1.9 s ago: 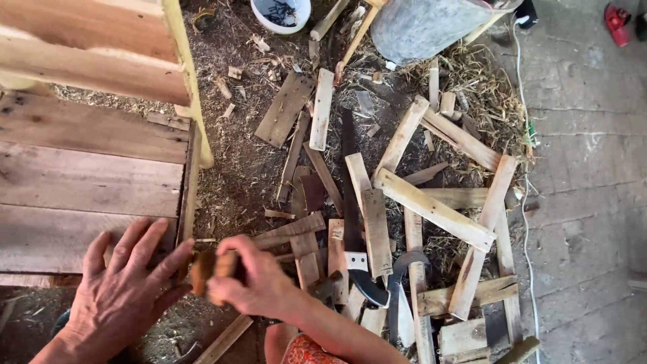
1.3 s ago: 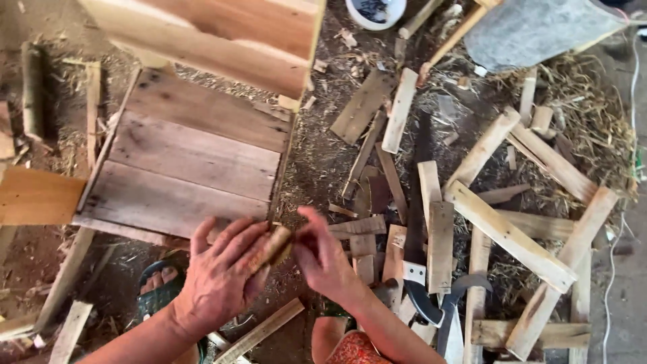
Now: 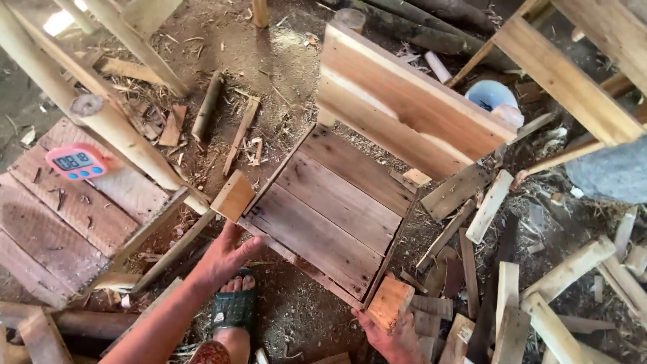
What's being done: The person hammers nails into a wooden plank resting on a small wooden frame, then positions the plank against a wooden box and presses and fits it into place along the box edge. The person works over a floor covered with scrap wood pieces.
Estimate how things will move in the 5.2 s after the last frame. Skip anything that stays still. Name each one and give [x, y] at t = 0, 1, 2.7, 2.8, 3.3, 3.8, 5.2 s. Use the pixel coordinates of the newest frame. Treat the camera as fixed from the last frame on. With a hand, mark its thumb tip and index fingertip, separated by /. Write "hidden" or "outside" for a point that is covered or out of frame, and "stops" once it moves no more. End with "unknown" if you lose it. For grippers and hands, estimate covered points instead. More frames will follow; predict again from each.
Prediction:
short brown wooden plank: [389, 301] [384, 307] [423, 279] [426, 279] [410, 266] [408, 280] [383, 297]
left hand: [259, 243]/[245, 211] [331, 300]/[333, 286] [273, 233]/[277, 216] [273, 231]/[277, 224] [304, 312]/[313, 299] [283, 222]/[276, 177] [382, 319]/[406, 271]
right hand: [360, 316]/[369, 299] [353, 305]/[354, 296] [398, 293]/[398, 267] [399, 294]/[398, 268] [392, 293]/[397, 262] [390, 304]/[397, 273] [383, 315]/[398, 258]

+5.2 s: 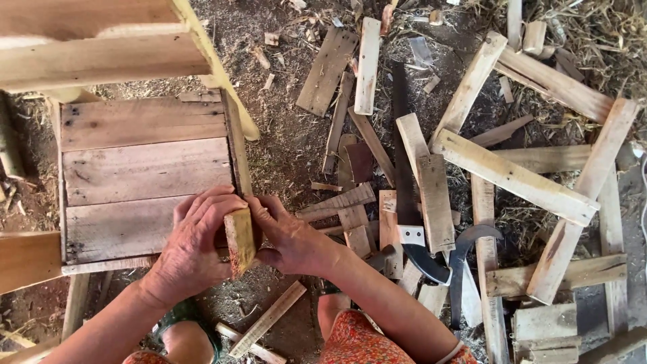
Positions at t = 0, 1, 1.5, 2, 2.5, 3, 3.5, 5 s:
small wooden chair: [147, 157] [162, 154] [231, 109] [237, 90] [250, 80] stops
short brown wooden plank: [241, 241] [238, 256] [195, 218] [205, 173] [227, 156] [197, 166] [194, 163] [204, 157]
left hand: [253, 262]/[244, 206] [265, 265]/[244, 219] [165, 260]/[161, 193] [202, 201]/[214, 163] [84, 190]/[127, 152] [132, 160]/[139, 125] [124, 161]/[139, 138] [199, 185]/[202, 154]
right hand: [259, 255]/[247, 192] [259, 158]/[242, 166] [238, 131]/[255, 113] [286, 145]/[275, 103] [261, 183]/[242, 139] [263, 186]/[237, 144] [262, 178]/[231, 131] [255, 189]/[244, 128]

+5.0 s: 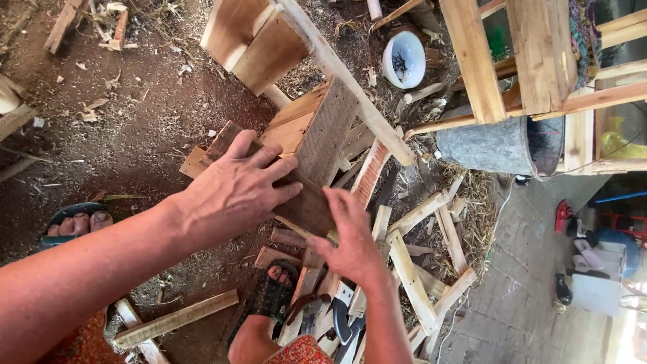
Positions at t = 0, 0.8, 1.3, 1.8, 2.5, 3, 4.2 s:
left hand: [261, 205]/[289, 185] [278, 219]/[296, 187] [274, 221]/[298, 183] [207, 145]/[216, 133] [213, 153]/[225, 150] [180, 119]/[189, 101] [193, 129]/[221, 122]
right hand: [305, 239]/[325, 184] [307, 230]/[313, 190] [304, 236]/[314, 181] stops

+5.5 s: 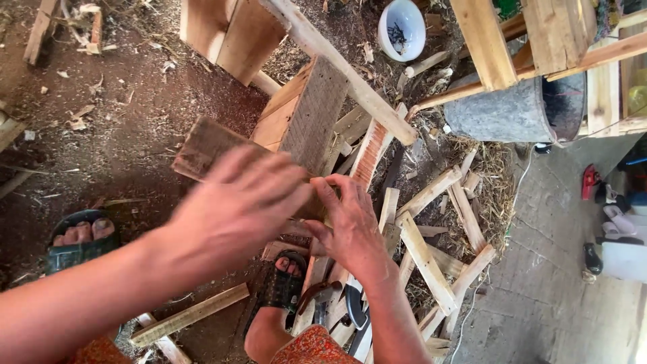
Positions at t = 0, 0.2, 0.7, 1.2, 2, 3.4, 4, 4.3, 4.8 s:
left hand: [262, 215]/[305, 175] [306, 235]/[299, 173] [293, 223]/[299, 176] [292, 225]/[294, 177] [272, 219]/[295, 182] [284, 230]/[286, 181] [274, 220]/[278, 184] [271, 214]/[288, 184] [178, 140]/[191, 138]
right hand: [299, 221]/[313, 180] [307, 224]/[315, 180] [312, 223]/[313, 180] [321, 217]/[322, 186] [303, 223]/[305, 173] [301, 227]/[300, 179] [303, 221]/[300, 170] [301, 222]/[296, 171] [295, 219]/[296, 171]

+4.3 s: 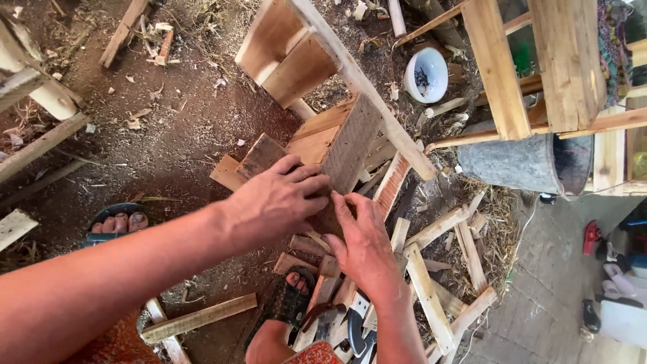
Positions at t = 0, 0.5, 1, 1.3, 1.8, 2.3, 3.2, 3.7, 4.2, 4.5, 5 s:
short brown wooden plank: [295, 189] [293, 184] [290, 183] [287, 183] [292, 188] [294, 187] [291, 189] [295, 192] [302, 193] [314, 205] [307, 194]
left hand: [307, 227]/[326, 201] [242, 151]/[245, 149] [220, 163]/[225, 163] [219, 156]/[227, 160] [220, 132]/[243, 146] [241, 155]/[253, 160] [208, 146]/[225, 152] [239, 150]/[245, 126] [296, 254]/[319, 233] [316, 249]/[324, 233] [314, 242]/[320, 227]
right hand: [328, 237]/[331, 190] [324, 234]/[332, 189] [324, 233]/[332, 189] [324, 234]/[332, 188] [328, 236]/[338, 191] [329, 237]/[338, 194] [328, 243]/[337, 196] [329, 246]/[336, 196] [341, 248]/[342, 198] [339, 257]/[352, 208] [340, 244]/[351, 198]

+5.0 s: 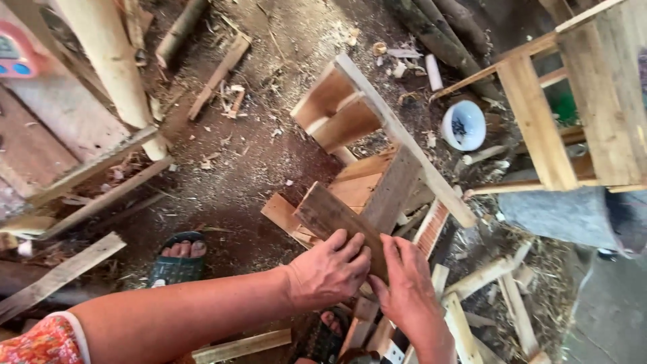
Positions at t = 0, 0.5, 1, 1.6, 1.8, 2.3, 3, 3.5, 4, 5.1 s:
left hand: [351, 275]/[356, 261] [353, 274]/[355, 261] [344, 264]/[364, 249] [323, 228]/[329, 168] [299, 202]/[308, 179] [306, 215]/[315, 193] [284, 199]/[291, 174] [259, 187]/[269, 158] [282, 201]/[288, 173] [345, 254]/[350, 251]
right hand: [373, 279]/[384, 235] [378, 278]/[383, 230] [374, 278]/[378, 228] [371, 275]/[383, 233] [371, 274]/[382, 233] [369, 276]/[381, 232] [370, 273]/[383, 232] [368, 277]/[383, 231] [368, 282]/[387, 229] [324, 329]/[315, 318]

